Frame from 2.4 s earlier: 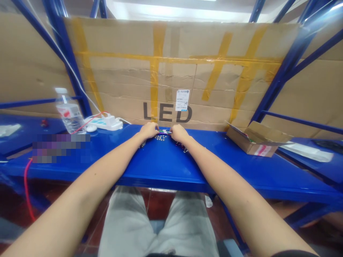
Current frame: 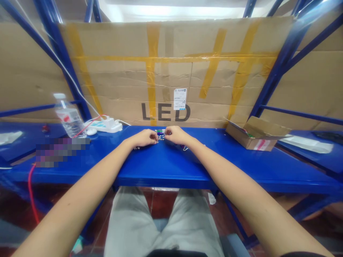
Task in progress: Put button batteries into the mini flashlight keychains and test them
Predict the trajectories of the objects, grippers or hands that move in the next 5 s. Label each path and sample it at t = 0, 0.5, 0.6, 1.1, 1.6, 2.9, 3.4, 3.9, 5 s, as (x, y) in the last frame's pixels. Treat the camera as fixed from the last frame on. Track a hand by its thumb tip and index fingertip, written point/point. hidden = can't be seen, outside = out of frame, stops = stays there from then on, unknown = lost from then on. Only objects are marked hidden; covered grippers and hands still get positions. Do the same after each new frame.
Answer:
left hand: (155, 142)/(158, 141) (156, 144)/(159, 143) (156, 144)/(158, 144) (156, 144)/(157, 144) (160, 135)/(161, 133) (160, 132)/(161, 132) (160, 143)/(163, 145) (161, 140)/(162, 141) (156, 134)/(160, 134)
right hand: (167, 137)/(165, 136) (165, 139)/(165, 139) (165, 139)/(165, 139) (165, 140)/(165, 140) (166, 140)/(164, 139) (169, 133)/(166, 133) (174, 134)/(169, 135) (173, 136)/(169, 137) (171, 134)/(165, 133)

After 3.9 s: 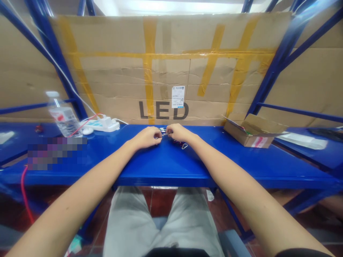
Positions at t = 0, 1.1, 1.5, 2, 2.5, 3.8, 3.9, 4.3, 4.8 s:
left hand: (160, 139)/(161, 140) (154, 133)/(158, 133) (154, 139)/(158, 140) (157, 138)/(160, 140) (156, 141)/(158, 142) (161, 135)/(163, 137) stops

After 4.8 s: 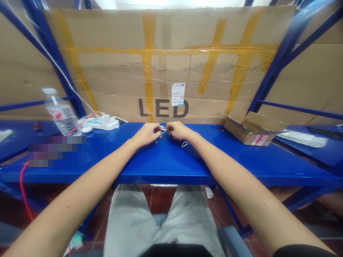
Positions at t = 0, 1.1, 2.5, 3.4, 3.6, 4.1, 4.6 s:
right hand: (172, 133)/(167, 133) (171, 134)/(167, 134) (168, 134)/(166, 133) (167, 133)/(165, 133) (167, 131)/(165, 131) (166, 127)/(164, 127) (167, 126)/(164, 126)

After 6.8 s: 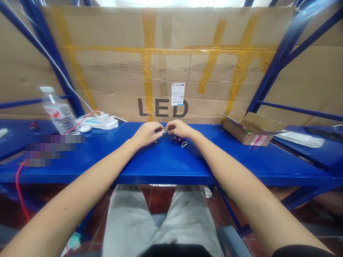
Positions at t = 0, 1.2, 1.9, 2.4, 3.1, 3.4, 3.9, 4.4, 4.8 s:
left hand: (163, 132)/(164, 132) (165, 129)/(166, 128) (165, 129)/(166, 127) (165, 129)/(165, 127) (159, 135)/(162, 136) (163, 140)/(165, 140) (167, 142)/(171, 140) (163, 132)/(164, 132) (164, 130)/(164, 130)
right hand: (170, 133)/(167, 132) (170, 124)/(165, 125) (170, 124)/(166, 124) (169, 124)/(166, 123) (173, 131)/(167, 134) (175, 131)/(169, 132) (177, 131)/(170, 131) (174, 131)/(169, 130) (170, 133)/(167, 132)

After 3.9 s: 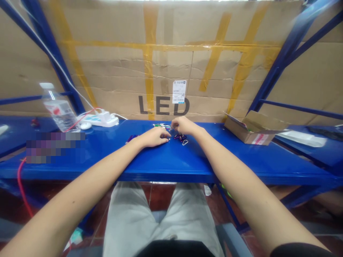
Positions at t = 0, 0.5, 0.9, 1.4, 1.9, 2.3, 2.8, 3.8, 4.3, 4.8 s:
purple mini flashlight body: (172, 128) (169, 126) (168, 126) (167, 126) (167, 126) (165, 132) stops
left hand: (168, 140)/(172, 138) (164, 130)/(165, 130) (165, 128)/(165, 128) (165, 128)/(167, 128) (163, 126)/(165, 124) (155, 138)/(159, 137) (157, 141)/(157, 140) (166, 133)/(168, 131) (151, 139)/(153, 139) (151, 138)/(152, 140)
right hand: (178, 129)/(171, 129) (174, 129)/(170, 128) (171, 131)/(168, 130) (170, 131)/(167, 130) (171, 129)/(167, 128) (168, 137)/(164, 135) (169, 138)/(163, 137) (169, 136)/(165, 135) stops

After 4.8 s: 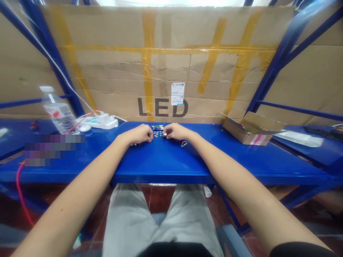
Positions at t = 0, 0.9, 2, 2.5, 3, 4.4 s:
purple mini flashlight body: (165, 133) (162, 131) (161, 127) stops
left hand: (150, 140)/(151, 142) (163, 130)/(161, 127) (161, 126)/(161, 126) (162, 127)/(162, 130) (162, 127)/(161, 133) (162, 128)/(162, 131)
right hand: (168, 138)/(164, 137) (162, 136)/(159, 135) (168, 121)/(167, 122) (166, 124)/(165, 126) (167, 126)/(166, 130) (165, 127)/(167, 126)

